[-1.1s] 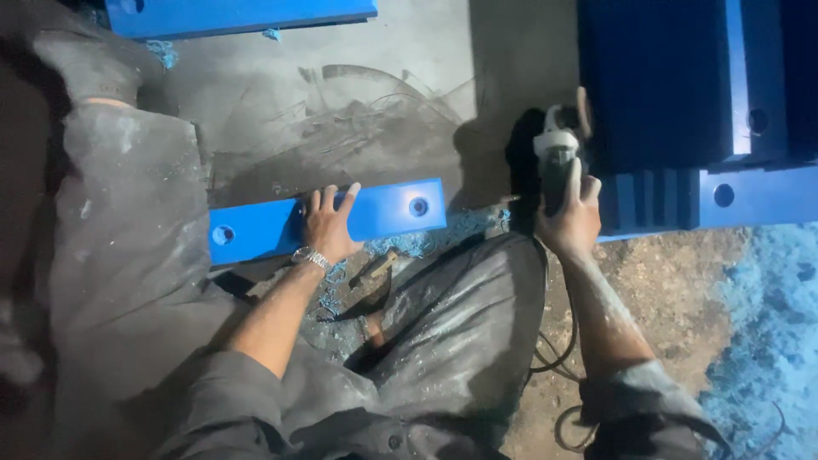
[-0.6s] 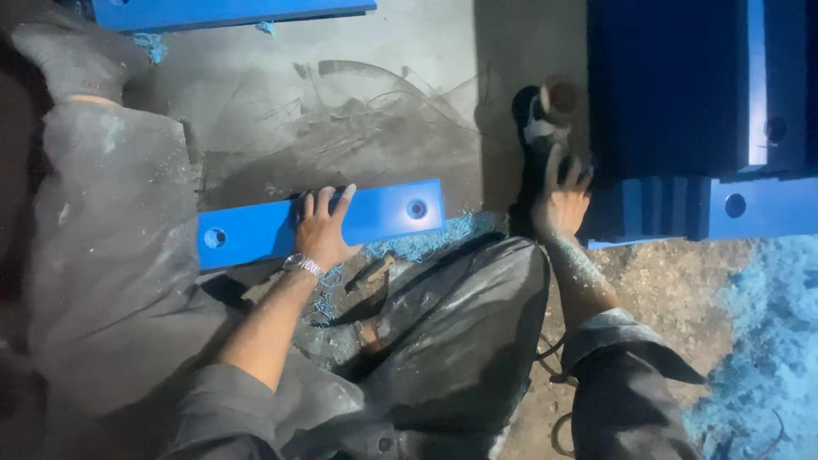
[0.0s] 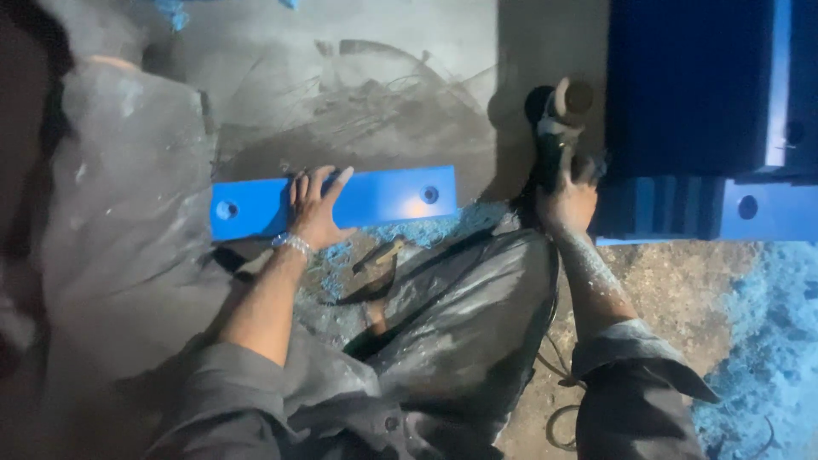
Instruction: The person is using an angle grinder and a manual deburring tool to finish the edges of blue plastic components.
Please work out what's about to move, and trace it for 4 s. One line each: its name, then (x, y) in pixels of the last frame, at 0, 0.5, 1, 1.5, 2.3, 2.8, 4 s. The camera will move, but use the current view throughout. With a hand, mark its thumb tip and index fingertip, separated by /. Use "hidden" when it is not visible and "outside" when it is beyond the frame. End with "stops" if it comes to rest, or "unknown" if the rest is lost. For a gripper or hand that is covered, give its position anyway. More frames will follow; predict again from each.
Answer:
angle grinder: (557, 141) (527, 151) stops
blue plastic bar with two holes: (332, 202) (327, 205) (320, 204) (330, 201) (327, 198) (322, 197) (384, 188)
small hand deburring tool: (381, 254) (370, 271) (426, 202) (427, 198) (442, 179) (424, 206) (359, 246)
left hand: (352, 227)/(349, 170) (351, 227)/(340, 173) (342, 227)/(343, 169) (348, 206)/(350, 170) (347, 209)/(349, 168) (339, 210)/(349, 166) (309, 235)/(292, 165)
right hand: (538, 190)/(562, 153) (376, 270)/(367, 254) (426, 200)/(429, 191) (426, 198)/(426, 199) (440, 178)/(464, 184) (426, 198)/(432, 213) (377, 235)/(381, 220)

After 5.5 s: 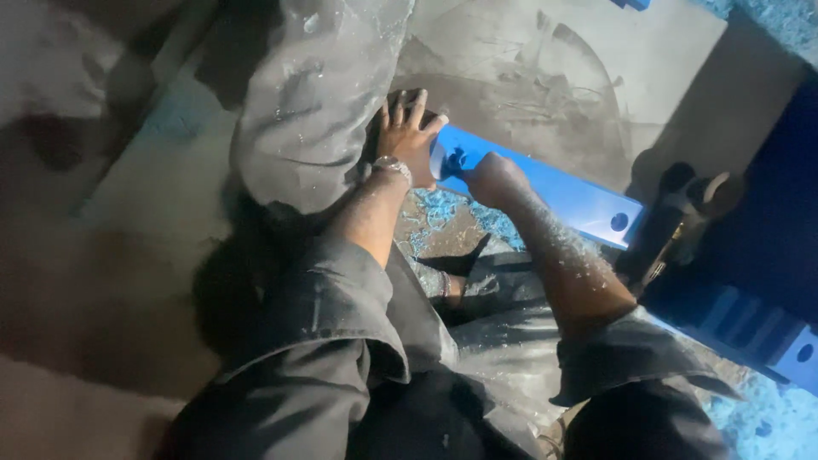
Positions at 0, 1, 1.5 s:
blue plastic bar with two holes: (534, 188) (524, 170) (542, 204)
small hand deburring tool: (473, 178) (521, 247) (548, 249)
left hand: (426, 187)/(444, 119) (440, 184)/(461, 114) (484, 210)/(459, 195)
right hand: (465, 178)/(470, 175) (520, 230)/(516, 239) (579, 241)/(546, 232)

